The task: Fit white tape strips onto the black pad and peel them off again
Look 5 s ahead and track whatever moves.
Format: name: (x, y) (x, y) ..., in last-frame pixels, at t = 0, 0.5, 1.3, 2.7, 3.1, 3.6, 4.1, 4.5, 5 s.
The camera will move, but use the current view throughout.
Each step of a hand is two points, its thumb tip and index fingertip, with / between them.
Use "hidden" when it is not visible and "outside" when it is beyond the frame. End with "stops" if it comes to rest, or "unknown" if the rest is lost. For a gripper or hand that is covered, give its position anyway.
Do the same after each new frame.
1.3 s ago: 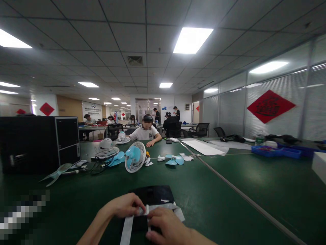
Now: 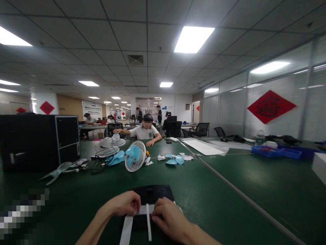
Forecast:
black pad: (150, 202) (150, 202) (150, 202) (168, 191) (217, 186) (221, 187) stops
joined white tape strips: (148, 209) (148, 209) (148, 208) (211, 181) (211, 181) (211, 181) (213, 182) (213, 182) (206, 168)
left hand: (133, 215)/(139, 213) (130, 214)/(126, 213) (128, 216)/(122, 211) (114, 190)/(115, 192) stops
right hand: (155, 218)/(154, 222) (174, 208)/(171, 205) (177, 208)/(172, 204) (172, 178)/(173, 179) (222, 177)/(223, 181) (226, 180)/(228, 185) (227, 188)/(233, 195) (228, 192)/(226, 189) (217, 180)/(213, 176)

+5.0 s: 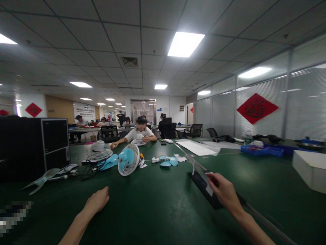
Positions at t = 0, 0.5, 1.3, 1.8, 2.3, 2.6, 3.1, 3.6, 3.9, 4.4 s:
black pad: (213, 189) (213, 189) (213, 188) (208, 177) (153, 202) (146, 209) (145, 209) (147, 205) stops
joined white tape strips: (198, 169) (185, 190) (187, 192) (187, 192) (187, 192) (187, 192) (187, 192) (187, 192) (189, 190) (168, 169)
left hand: (106, 196)/(107, 197) (106, 196)/(108, 196) (107, 196)/(108, 196) (107, 195)/(108, 196) (107, 196)/(107, 198) (116, 194)/(115, 196) (129, 207)/(127, 190) (130, 205)/(128, 190) unknown
right hand: (208, 180)/(205, 177) (199, 205)/(196, 206) (217, 178)/(221, 183) (215, 167)/(214, 168) (154, 188)/(152, 187) (146, 195)/(145, 193) (165, 192)/(163, 187) (200, 208)/(199, 206) (205, 197)/(205, 204) (192, 181)/(192, 187)

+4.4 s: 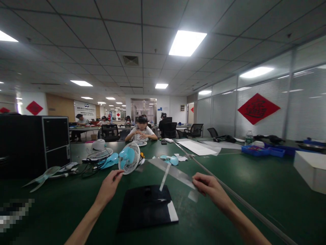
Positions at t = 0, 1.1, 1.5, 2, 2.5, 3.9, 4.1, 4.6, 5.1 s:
joined white tape strips: (170, 169) (146, 207) (146, 210) stops
left hand: (123, 173)/(125, 172) (135, 207)/(128, 211) (134, 210)/(127, 212) (130, 211)/(130, 210) (136, 210)/(146, 213) (130, 213)/(136, 212) (129, 214)/(133, 213) (126, 213)/(122, 209) (124, 214)/(122, 210)
right hand: (193, 181)/(193, 187) (170, 204)/(168, 203) (169, 205)/(167, 204) (168, 207)/(166, 204) (161, 210)/(153, 213) (152, 210)/(149, 212) (161, 205)/(158, 208) (170, 209)/(168, 205) (173, 208)/(170, 204)

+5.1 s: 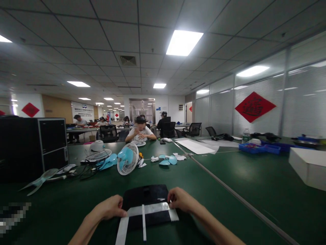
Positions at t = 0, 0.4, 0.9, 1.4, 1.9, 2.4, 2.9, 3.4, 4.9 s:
black pad: (146, 203) (146, 203) (145, 205) (165, 192) (214, 187) (217, 191) stops
joined white tape strips: (144, 210) (144, 210) (144, 210) (144, 210) (144, 210) (144, 210) (209, 186) (207, 180) (180, 186)
left hand: (123, 215)/(121, 210) (111, 200)/(111, 201) (106, 193)/(105, 197) stops
right hand: (172, 206)/(168, 203) (166, 191)/(162, 189) (148, 193)/(145, 189) (168, 176)/(167, 175) (219, 179)/(219, 180) (222, 182)/(223, 185) (224, 196)/(228, 198) (220, 185)/(219, 187) (216, 179)/(216, 179)

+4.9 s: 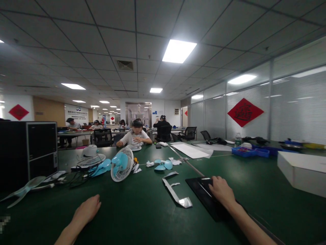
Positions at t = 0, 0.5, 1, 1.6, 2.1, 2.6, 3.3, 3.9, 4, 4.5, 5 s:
black pad: (210, 196) (211, 197) (185, 192) (138, 220) (139, 220) (139, 220) (141, 219) (141, 217) (141, 216) stops
joined white tape strips: (172, 191) (172, 191) (172, 191) (172, 191) (172, 191) (172, 191) (178, 188) (168, 162) (165, 163) (141, 198) (141, 216)
left hand: (99, 203)/(99, 205) (99, 203)/(99, 205) (99, 202)/(100, 204) (99, 203)/(98, 206) (102, 203)/(100, 206) (119, 220)/(122, 203) (123, 220)/(124, 203) (124, 217)/(125, 201) (125, 216)/(125, 200) (120, 189)/(124, 200) (127, 221)/(119, 226)
right hand: (210, 183)/(211, 183) (216, 186)/(218, 189) (190, 176)/(188, 176) (138, 208)/(137, 203) (154, 197)/(152, 192) (180, 208)/(179, 198) (189, 191)/(187, 196) (188, 177)/(187, 178) (186, 175)/(184, 177) (167, 196)/(167, 199) (168, 210)/(165, 210)

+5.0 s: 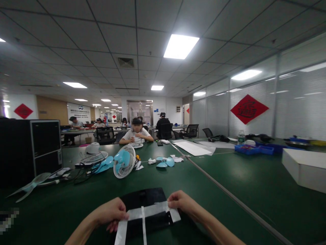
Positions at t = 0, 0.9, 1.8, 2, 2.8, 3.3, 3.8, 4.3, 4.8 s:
left hand: (130, 216)/(122, 221) (128, 220)/(120, 221) (125, 219)/(140, 220) (126, 219)/(140, 220) (128, 219)/(137, 219) (124, 222)/(124, 221) (122, 221)/(115, 218) (115, 217)/(110, 217) (103, 201)/(101, 204)
right hand: (170, 206)/(167, 206) (168, 209)/(165, 208) (149, 220)/(142, 222) (147, 229)/(142, 226) (140, 235)/(139, 223) (164, 212)/(159, 213) (167, 213)/(165, 206) (166, 198)/(163, 197) (144, 199)/(142, 193)

